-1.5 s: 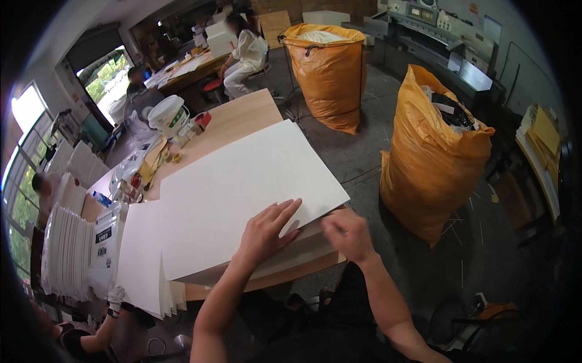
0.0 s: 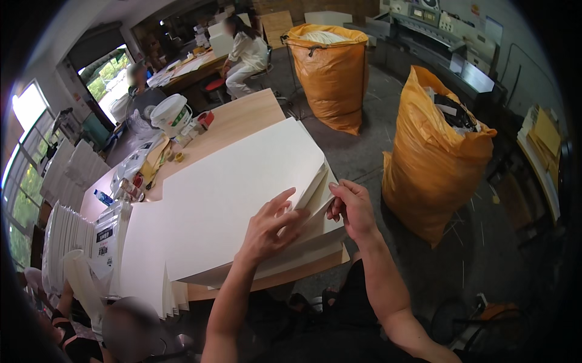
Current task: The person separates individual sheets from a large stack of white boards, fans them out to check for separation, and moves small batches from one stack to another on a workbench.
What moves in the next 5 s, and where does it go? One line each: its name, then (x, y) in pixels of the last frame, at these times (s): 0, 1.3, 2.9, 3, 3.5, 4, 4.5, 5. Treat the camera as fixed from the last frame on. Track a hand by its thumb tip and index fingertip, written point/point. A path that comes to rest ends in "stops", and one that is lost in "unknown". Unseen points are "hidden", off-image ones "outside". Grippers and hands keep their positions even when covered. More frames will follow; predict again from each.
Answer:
left hand: (299, 229)/(304, 213) (302, 230)/(308, 212) (311, 235)/(315, 214) (311, 235)/(315, 213) (302, 225)/(310, 209) (305, 232)/(312, 212) (301, 227)/(311, 212) (300, 224)/(312, 209)

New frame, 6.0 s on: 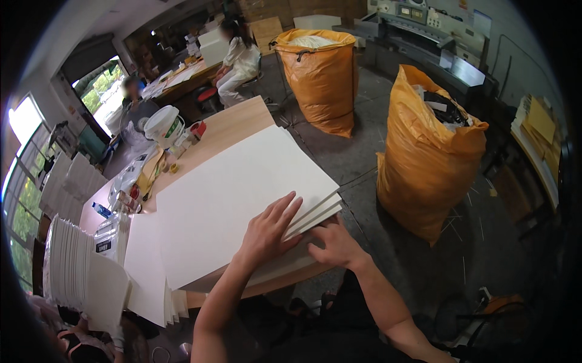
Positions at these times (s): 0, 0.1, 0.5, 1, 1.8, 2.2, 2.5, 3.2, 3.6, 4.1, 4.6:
small thin metal tool: hidden hidden (339, 204) (328, 188) (329, 199) (328, 193) (329, 196) (327, 194) (326, 194) (326, 195) hidden
left hand: (299, 235)/(302, 201) (300, 232)/(300, 198) (297, 228)/(306, 202) (299, 232)/(304, 218) (289, 227)/(310, 217) (300, 239)/(307, 218) (300, 238)/(308, 218) (295, 236)/(307, 218) (296, 233)/(308, 217) (299, 238)/(308, 219) (306, 238)/(320, 221)
right hand: (310, 247)/(304, 229) (312, 243)/(308, 228) (333, 213)/(346, 220) (326, 196)/(330, 214) (326, 202)/(330, 217) (327, 197)/(328, 214) (330, 199)/(332, 216) (327, 196)/(330, 214) (331, 198)/(333, 216) (327, 197)/(330, 213) (308, 252)/(303, 231)

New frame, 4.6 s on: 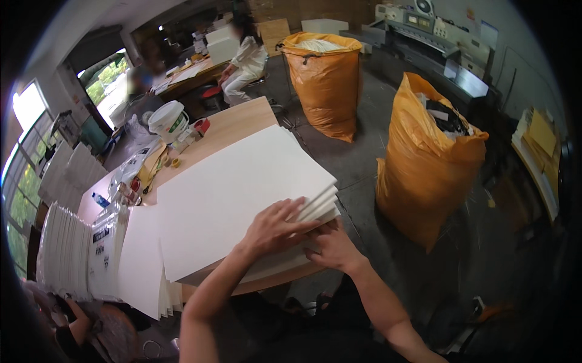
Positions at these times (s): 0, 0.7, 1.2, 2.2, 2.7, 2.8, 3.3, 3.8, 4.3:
fanned batch of white sheets: (240, 195) (223, 200) (226, 227) (225, 224) (222, 226) (211, 230) (117, 244) (140, 261) (144, 253)
left hand: (304, 236)/(319, 219) (226, 260)/(220, 249) (263, 290)/(242, 271) (228, 306)/(195, 290) (194, 281)/(208, 275) (199, 282)/(200, 271) (143, 302)/(139, 295) (147, 306)/(149, 300) (149, 302)/(152, 297)
right hand: (306, 249)/(302, 229) (305, 251)/(309, 229) (309, 243)/(311, 229) (323, 241)/(324, 226) (322, 259)/(331, 235) (331, 246)/(329, 224) (163, 216)/(165, 207) (163, 236)/(168, 236) (145, 245)/(156, 231)

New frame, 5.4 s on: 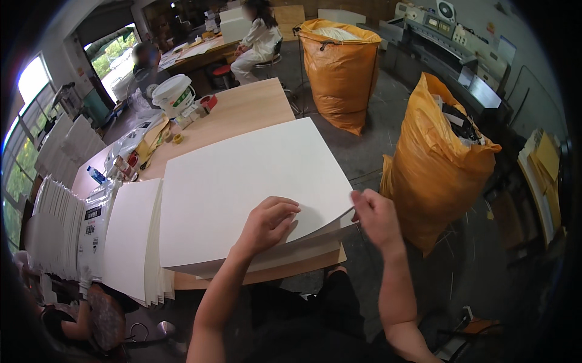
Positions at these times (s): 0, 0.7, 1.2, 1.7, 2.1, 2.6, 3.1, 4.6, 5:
left hand: (294, 220)/(298, 210) (293, 219)/(299, 198) (301, 229)/(303, 207) (300, 231)/(306, 208) (301, 233)/(310, 212) (307, 236)/(320, 214) (305, 221)/(316, 196) (301, 221)/(310, 208) (306, 225)/(311, 207)
right hand: (345, 202)/(360, 213) (333, 187)/(343, 204) (340, 183)/(344, 202) (341, 182)/(347, 202) (343, 180)/(348, 201) (316, 245)/(312, 228) (351, 213)/(361, 221) (341, 182)/(343, 202) (342, 184)/(343, 204)

